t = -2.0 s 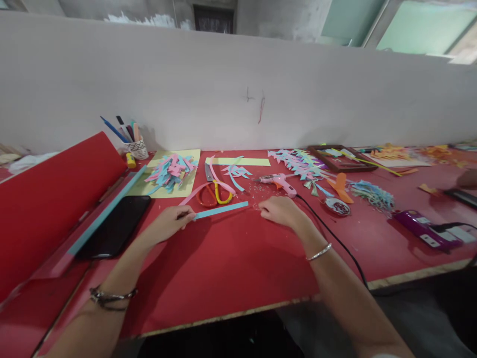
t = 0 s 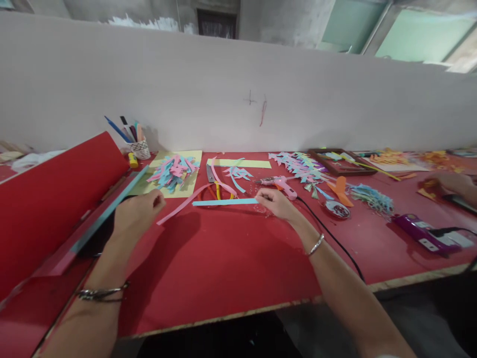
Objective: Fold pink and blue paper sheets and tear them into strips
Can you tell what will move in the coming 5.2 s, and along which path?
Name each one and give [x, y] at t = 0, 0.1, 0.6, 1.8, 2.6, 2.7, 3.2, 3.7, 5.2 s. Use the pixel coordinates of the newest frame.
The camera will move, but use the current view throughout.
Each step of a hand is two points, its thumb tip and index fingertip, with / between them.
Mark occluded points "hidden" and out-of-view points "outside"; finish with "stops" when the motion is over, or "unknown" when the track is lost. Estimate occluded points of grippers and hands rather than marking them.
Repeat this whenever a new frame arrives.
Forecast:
blue paper strip: [226, 202] [219, 210] [226, 226] [217, 207] [222, 230] [167, 243] [219, 224] [228, 197] [222, 207]
left hand: [164, 200]/[164, 206] [173, 197]/[177, 198] [221, 227]/[218, 237] [197, 214]/[192, 224] [216, 229]/[214, 235] [215, 229]/[213, 236] [203, 222]/[202, 228] [165, 201]/[163, 208] [196, 209]/[189, 220]
right hand: [253, 200]/[259, 206] [248, 205]/[251, 211] [232, 222]/[232, 226] [268, 195]/[267, 200] [224, 229]/[228, 237] [224, 229]/[229, 236] [232, 218]/[237, 226] [252, 197]/[257, 206] [261, 203]/[261, 209]

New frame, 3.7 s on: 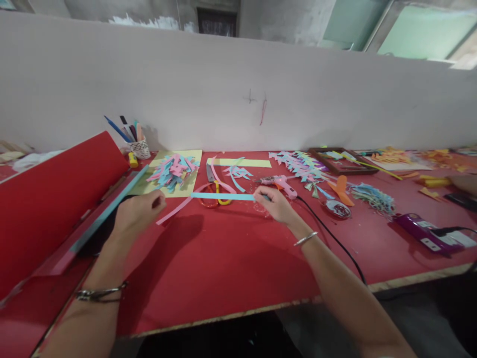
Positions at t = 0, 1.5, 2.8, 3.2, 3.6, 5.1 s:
blue paper strip: [227, 197] [221, 206] [174, 226] [218, 226] [223, 213] [221, 233]
left hand: [163, 201]/[162, 207] [195, 208]/[188, 219] [213, 230]/[213, 237] [205, 226]/[203, 233] [190, 218]/[189, 227] [221, 229]/[214, 239]
right hand: [252, 196]/[256, 205] [261, 203]/[261, 208] [223, 231]/[227, 237] [228, 225]/[235, 231] [248, 207]/[256, 213] [227, 231]/[227, 236]

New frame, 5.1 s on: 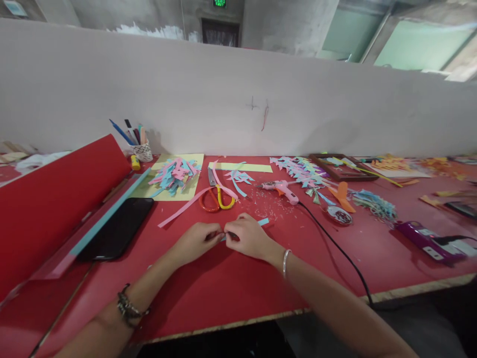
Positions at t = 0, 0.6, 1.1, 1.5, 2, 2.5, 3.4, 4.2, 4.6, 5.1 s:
blue paper strip: [223, 238] [229, 223] [226, 231] [223, 225] [223, 221] [221, 227] [222, 256] [241, 288] [240, 293] [225, 290]
left hand: [223, 234]/[216, 244] [217, 225]/[211, 235] [218, 231]/[215, 239] [204, 230]/[201, 236] [202, 218]/[203, 221] [210, 224]/[211, 223] [206, 206]/[207, 210] [237, 240]/[234, 244] [234, 232]/[230, 245] [227, 220]/[225, 233]
right hand: [228, 235]/[229, 241] [260, 209]/[259, 215] [244, 216]/[243, 219] [242, 216]/[247, 224] [237, 220]/[236, 214] [231, 227]/[229, 226] [208, 261]/[220, 261] [225, 219]/[232, 225] [228, 215]/[233, 229] [226, 220]/[229, 231]

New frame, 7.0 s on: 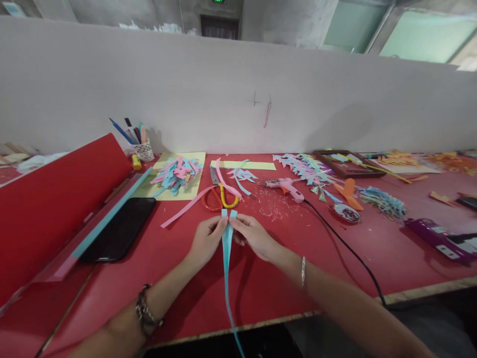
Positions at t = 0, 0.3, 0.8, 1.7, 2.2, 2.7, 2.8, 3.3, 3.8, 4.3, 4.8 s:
blue paper strip: [227, 278] [231, 281] [227, 274] [224, 272] [226, 267] [221, 262] [220, 259] [224, 255] [222, 252] [222, 247] [224, 243]
right hand: [227, 217]/[229, 229] [228, 216]/[233, 230] [234, 210]/[237, 226] [227, 217]/[233, 234] [234, 211]/[237, 228] [232, 213]/[238, 229] [231, 213]/[237, 229] [230, 214]/[236, 230] [229, 218]/[236, 233] stops

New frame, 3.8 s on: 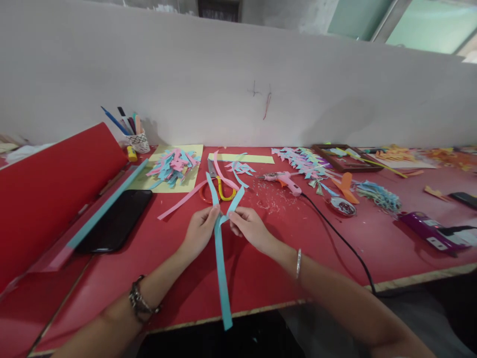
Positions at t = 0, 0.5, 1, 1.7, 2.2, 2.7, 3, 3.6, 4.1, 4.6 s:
blue paper strip: [219, 244] [219, 239] [221, 235] [219, 228] [224, 223] [224, 223] [222, 222] [225, 219] [227, 213] [227, 210]
left hand: [225, 206]/[221, 226] [230, 208]/[226, 229] [230, 210]/[229, 230] [225, 207]/[224, 225] [226, 208]/[225, 228] [228, 211]/[228, 231] [225, 208]/[223, 227] [231, 209]/[227, 229] [232, 211]/[228, 233] [231, 212]/[230, 232]

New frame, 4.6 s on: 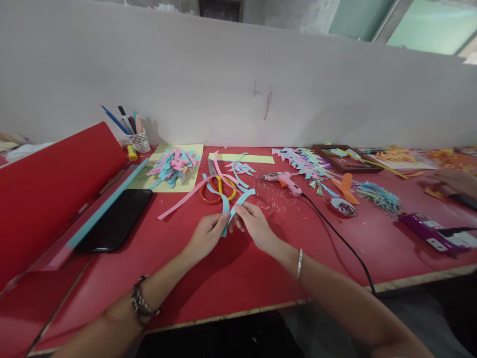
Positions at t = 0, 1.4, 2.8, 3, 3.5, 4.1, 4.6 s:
blue paper strip: [227, 210] [232, 208] [221, 221] [221, 222] [220, 220] [215, 207] [211, 213]
pink paper strips: [203, 184] [203, 184] [219, 164] [218, 164] [219, 164] [206, 152] [228, 195]
left hand: [231, 212]/[230, 232] [217, 201]/[213, 228] [200, 234]/[206, 235] [206, 239]/[211, 231] [206, 232]/[212, 227] [193, 220]/[204, 212] [203, 222]/[199, 194]
right hand: [230, 204]/[235, 220] [225, 217]/[231, 228] [231, 187]/[229, 182] [232, 183]/[231, 180] [231, 180]/[230, 177] [233, 146]/[226, 148] [247, 198]/[242, 200]

